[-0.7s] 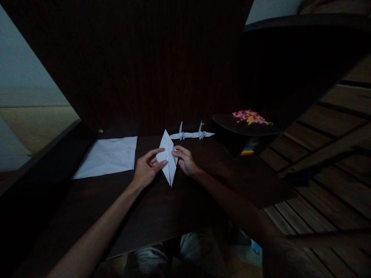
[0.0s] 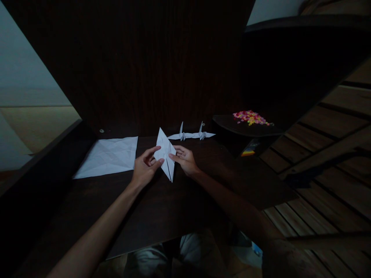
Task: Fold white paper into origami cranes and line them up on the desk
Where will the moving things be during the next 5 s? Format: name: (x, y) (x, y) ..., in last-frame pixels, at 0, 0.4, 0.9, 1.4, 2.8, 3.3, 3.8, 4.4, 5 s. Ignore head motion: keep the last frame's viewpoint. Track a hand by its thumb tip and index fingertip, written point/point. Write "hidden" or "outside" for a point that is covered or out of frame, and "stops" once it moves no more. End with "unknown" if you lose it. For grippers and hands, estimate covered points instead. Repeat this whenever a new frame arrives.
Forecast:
partly folded white origami paper: (166, 154) (163, 153) (163, 153) (163, 154) (166, 154) (162, 161) (153, 153) stops
left hand: (165, 160)/(160, 148) (163, 159)/(158, 146) (160, 157)/(157, 145) (161, 157)/(158, 145) (165, 165)/(161, 145) (165, 160)/(163, 150) (155, 153)/(152, 151) (156, 153)/(154, 149) (156, 153)/(155, 149)
right hand: (169, 156)/(170, 148) (168, 160)/(168, 145) (168, 163)/(165, 144) (168, 161)/(166, 144) (172, 161)/(169, 143) (169, 166)/(163, 152) (164, 164)/(163, 152) (166, 159)/(167, 157) (165, 159)/(165, 160)

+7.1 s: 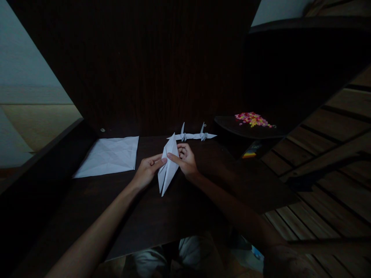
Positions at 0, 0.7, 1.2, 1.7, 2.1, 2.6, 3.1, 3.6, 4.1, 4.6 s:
left hand: (168, 160)/(172, 155) (172, 166)/(175, 164) (172, 165)/(173, 164) (171, 164)/(173, 164) (173, 167)/(173, 168) (174, 167)/(174, 167) (173, 167)/(174, 167) (173, 167)/(174, 166) (171, 163)/(170, 160) (168, 161)/(169, 160)
right hand: (168, 156)/(177, 147) (169, 154)/(171, 155) (170, 155)/(171, 156) (174, 150)/(175, 151) (174, 149)/(176, 151) (171, 153)/(170, 154) (172, 154)/(170, 154) (172, 153)/(170, 154) (169, 158)/(169, 155) (169, 159)/(170, 157)

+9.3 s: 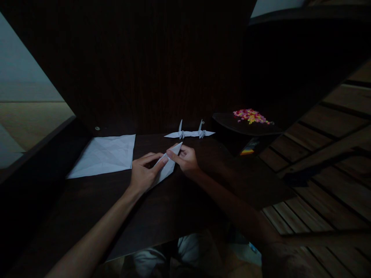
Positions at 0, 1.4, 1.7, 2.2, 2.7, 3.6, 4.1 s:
partly folded white origami paper: (167, 164) (161, 152) (165, 162) (160, 157) (165, 162) (165, 169) (163, 165)
left hand: (167, 160)/(168, 157) (152, 147)/(153, 141) (166, 159)/(164, 158) (162, 155)/(159, 155) (161, 153)/(160, 157) (162, 156)/(160, 158) (158, 153)/(158, 154)
right hand: (167, 153)/(169, 151) (174, 145)/(175, 151) (175, 143)/(174, 146) (165, 153)/(169, 152) (165, 153)/(166, 154) (165, 154)/(162, 157) (164, 156)/(161, 154)

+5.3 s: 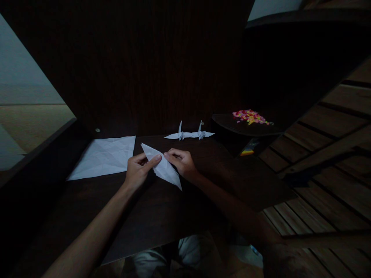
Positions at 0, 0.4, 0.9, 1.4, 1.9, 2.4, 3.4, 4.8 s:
partly folded white origami paper: (163, 166) (163, 170) (163, 172) (162, 168) (158, 159) (158, 161) stops
left hand: (161, 158)/(160, 156) (162, 160)/(160, 158) (162, 160)/(161, 160) (160, 158)/(159, 156) (156, 156)/(157, 157) (156, 158)/(157, 160) (159, 158)/(158, 158) (155, 153)/(154, 154)
right hand: (165, 155)/(165, 161) (164, 158)/(163, 161) (163, 157)/(164, 162) (163, 156)/(163, 160) (162, 162)/(160, 156) (160, 165)/(161, 160) (162, 159)/(162, 157) (160, 162)/(160, 154)

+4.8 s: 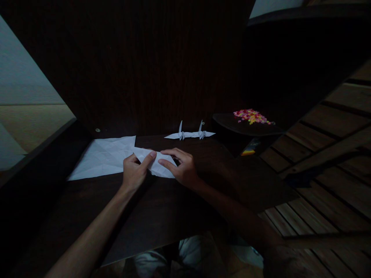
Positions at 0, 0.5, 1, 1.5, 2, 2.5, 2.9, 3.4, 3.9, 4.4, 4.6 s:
left hand: (155, 153)/(155, 154) (158, 156)/(157, 158) (159, 155)/(158, 156) (160, 156)/(160, 156) (160, 156)/(159, 157) (160, 156)/(159, 155) (159, 156)/(158, 155) (159, 156)/(158, 158) (160, 156)/(160, 157) (158, 156)/(158, 155) (160, 159)/(159, 159)
right hand: (160, 162)/(160, 155) (162, 160)/(160, 154) (162, 160)/(158, 154) (163, 158)/(160, 156) (164, 158)/(160, 157) (164, 159)/(160, 158) (163, 160)/(159, 159) (163, 160)/(160, 160) stops

